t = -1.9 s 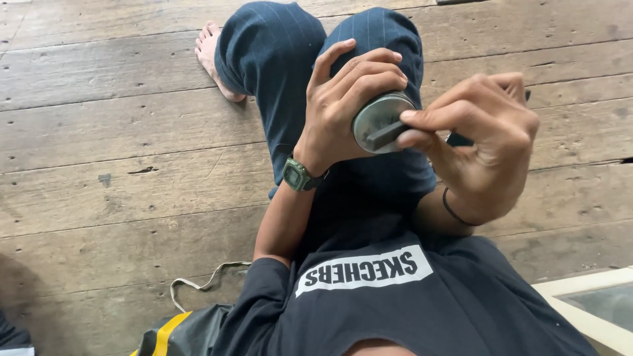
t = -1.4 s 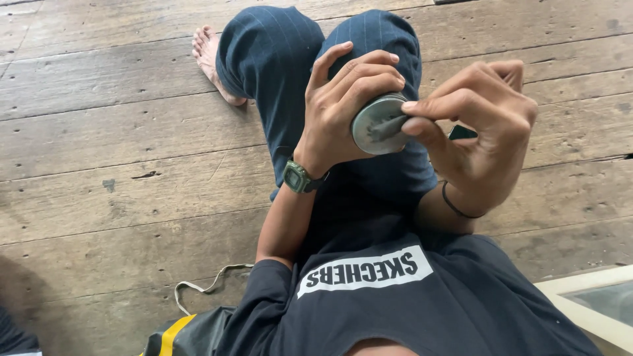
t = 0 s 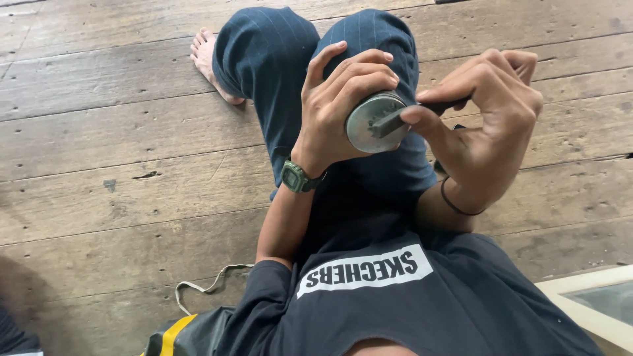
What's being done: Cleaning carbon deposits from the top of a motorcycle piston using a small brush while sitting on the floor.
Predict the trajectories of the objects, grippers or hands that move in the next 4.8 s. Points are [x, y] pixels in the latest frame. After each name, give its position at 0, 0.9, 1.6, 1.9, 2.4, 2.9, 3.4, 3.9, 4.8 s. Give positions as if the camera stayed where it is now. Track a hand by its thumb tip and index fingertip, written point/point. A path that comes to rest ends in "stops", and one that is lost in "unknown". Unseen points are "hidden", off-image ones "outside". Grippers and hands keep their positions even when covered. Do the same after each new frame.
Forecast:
silver metal motorcycle piston: [377, 122] [361, 134] [377, 120] [374, 121] [380, 109] [386, 105] [392, 100] [363, 116] [320, 110]
small black-handled wire brush: [450, 104] [455, 71] [456, 78] [457, 70] [471, 34] [500, 28] [563, 42] [502, 64] [433, 79]
left hand: [410, 120]/[394, 86] [397, 146]/[382, 95] [406, 128]/[399, 84] [406, 123]/[393, 82] [415, 117]/[396, 70] [421, 119]/[409, 66] [419, 112]/[415, 63] [402, 128]/[382, 79] [359, 104]/[323, 72]
right hand: [404, 115]/[426, 102] [417, 63]/[436, 58] [444, 56]/[455, 50] [495, 50]/[492, 37] [467, 24]/outside [528, 22]/[490, 22] [567, 34]/[560, 25] [477, 61]/[500, 54] [381, 102]/[399, 86]

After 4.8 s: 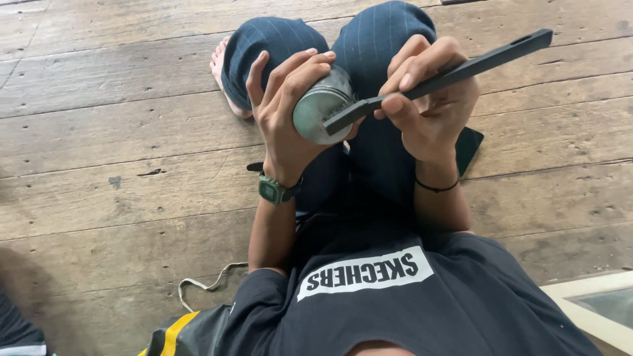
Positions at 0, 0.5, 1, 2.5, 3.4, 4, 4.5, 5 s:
silver metal motorcycle piston: [324, 110] [325, 108] [332, 111] [343, 112] [334, 116] [334, 118] [336, 118] [346, 112]
small black-handled wire brush: [440, 80] [437, 86] [437, 85] [449, 86] [442, 89] [442, 87] [447, 91] [449, 92]
left hand: [364, 105]/[328, 71] [362, 101]/[326, 70] [361, 112]/[334, 75] [373, 110]/[351, 75] [367, 117]/[340, 79] [366, 118]/[340, 82] [375, 116]/[343, 83] [367, 93]/[357, 74]
right hand: [387, 102]/[405, 86] [387, 99]/[399, 87] [382, 102]/[392, 94] [383, 100]/[401, 94] [368, 100]/[388, 95] [370, 103]/[390, 96] [379, 98]/[397, 94] [394, 98]/[410, 92]

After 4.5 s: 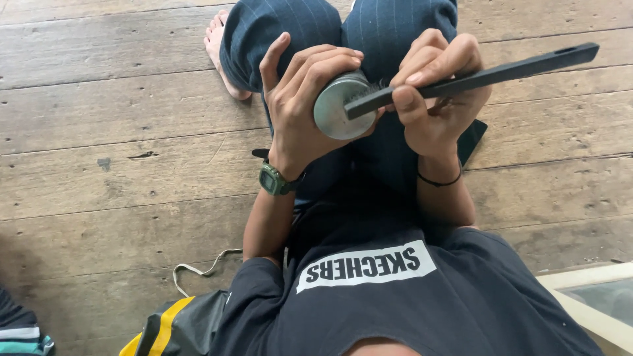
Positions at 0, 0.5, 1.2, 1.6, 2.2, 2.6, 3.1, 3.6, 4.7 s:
silver metal motorcycle piston: [345, 106] [357, 99] [342, 93] [345, 96] stops
small black-handled wire brush: [473, 80] [477, 82] [464, 87] [469, 80] [468, 80] [464, 91] [466, 88] [468, 84] [467, 82]
left hand: [388, 104]/[356, 67] [381, 78]/[371, 57] [374, 87]/[352, 52] [362, 69]/[353, 53] [364, 74]/[351, 53] [366, 78]/[353, 54] [363, 77]/[352, 56] [362, 75]/[351, 55] [358, 72]/[351, 56]
right hand: [397, 85]/[416, 81] [416, 87]/[432, 80] [381, 84]/[407, 84] [389, 84]/[412, 79] [393, 72]/[415, 77] [384, 99]/[398, 93] [386, 93]/[408, 86] [390, 85]/[412, 83] [393, 85]/[415, 80]

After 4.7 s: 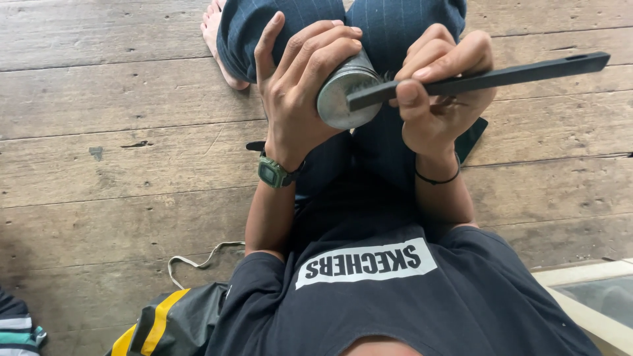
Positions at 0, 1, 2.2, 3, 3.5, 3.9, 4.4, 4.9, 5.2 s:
right hand: [402, 81]/[424, 77] [404, 78]/[426, 76] [395, 89]/[414, 85] [393, 95]/[406, 90] [405, 82]/[425, 80] [397, 88]/[417, 84] [405, 79]/[424, 78] [394, 95]/[410, 88] [401, 80]/[420, 80]

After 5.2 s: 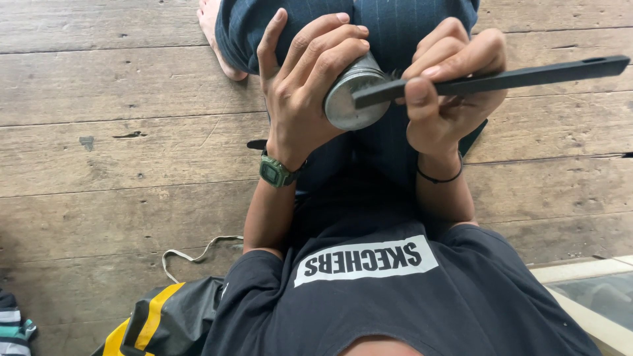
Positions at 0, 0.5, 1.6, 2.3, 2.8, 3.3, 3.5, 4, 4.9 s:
silver metal motorcycle piston: [357, 94] [357, 95] [357, 98] [358, 99] [357, 101] [358, 100] [359, 100] [359, 77] [358, 75]
small black-handled wire brush: [492, 82] [487, 88] [483, 86] [489, 84] [488, 85] [486, 85] [480, 90] [494, 60] [488, 84]
left hand: [368, 68]/[365, 48] [370, 71]/[365, 48] [374, 78]/[365, 53] [369, 73]/[364, 53] [370, 78]/[364, 57] [380, 84]/[365, 55] [378, 85]/[368, 56] [393, 66]/[371, 25] [383, 57]/[367, 24]
right hand: [414, 75]/[433, 76] [405, 94]/[420, 85] [400, 91]/[422, 83] [412, 79]/[431, 77] [410, 81]/[430, 78] [407, 80]/[428, 76] [395, 93]/[416, 84] [420, 41]/[438, 50] [390, 74]/[420, 78]

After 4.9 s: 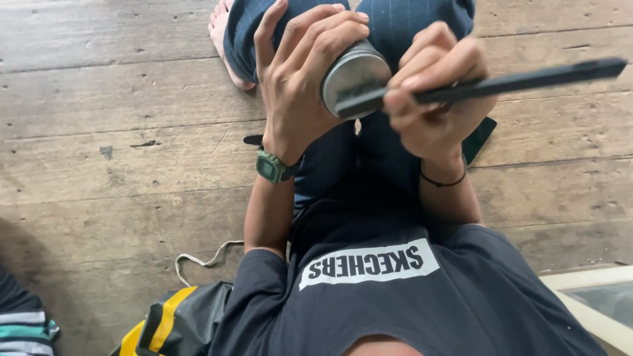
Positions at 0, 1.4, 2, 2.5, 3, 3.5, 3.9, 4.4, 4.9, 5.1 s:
silver metal motorcycle piston: [356, 82] [416, 90] [413, 96] stops
small black-handled wire brush: [481, 88] [558, 103] [553, 113] [551, 112] [541, 121] [563, 106] [562, 110] [541, 119] [543, 117] [544, 115]
left hand: [379, 65]/[364, 34] [443, 88]/[437, 47] [441, 84]/[434, 52] [438, 86]/[433, 52] [436, 83]/[434, 51] [436, 83]/[434, 52] [437, 85]/[434, 53] [436, 87]/[433, 53] [435, 84]/[432, 54] [433, 82]/[431, 53]
right hand: [386, 80]/[415, 84] [471, 83]/[500, 90] [470, 100]/[497, 97] [473, 104]/[502, 99] [459, 112]/[492, 105] [492, 98]/[519, 91] [495, 100]/[518, 95] [462, 116]/[492, 107] [468, 112]/[498, 104] [473, 107]/[501, 101]

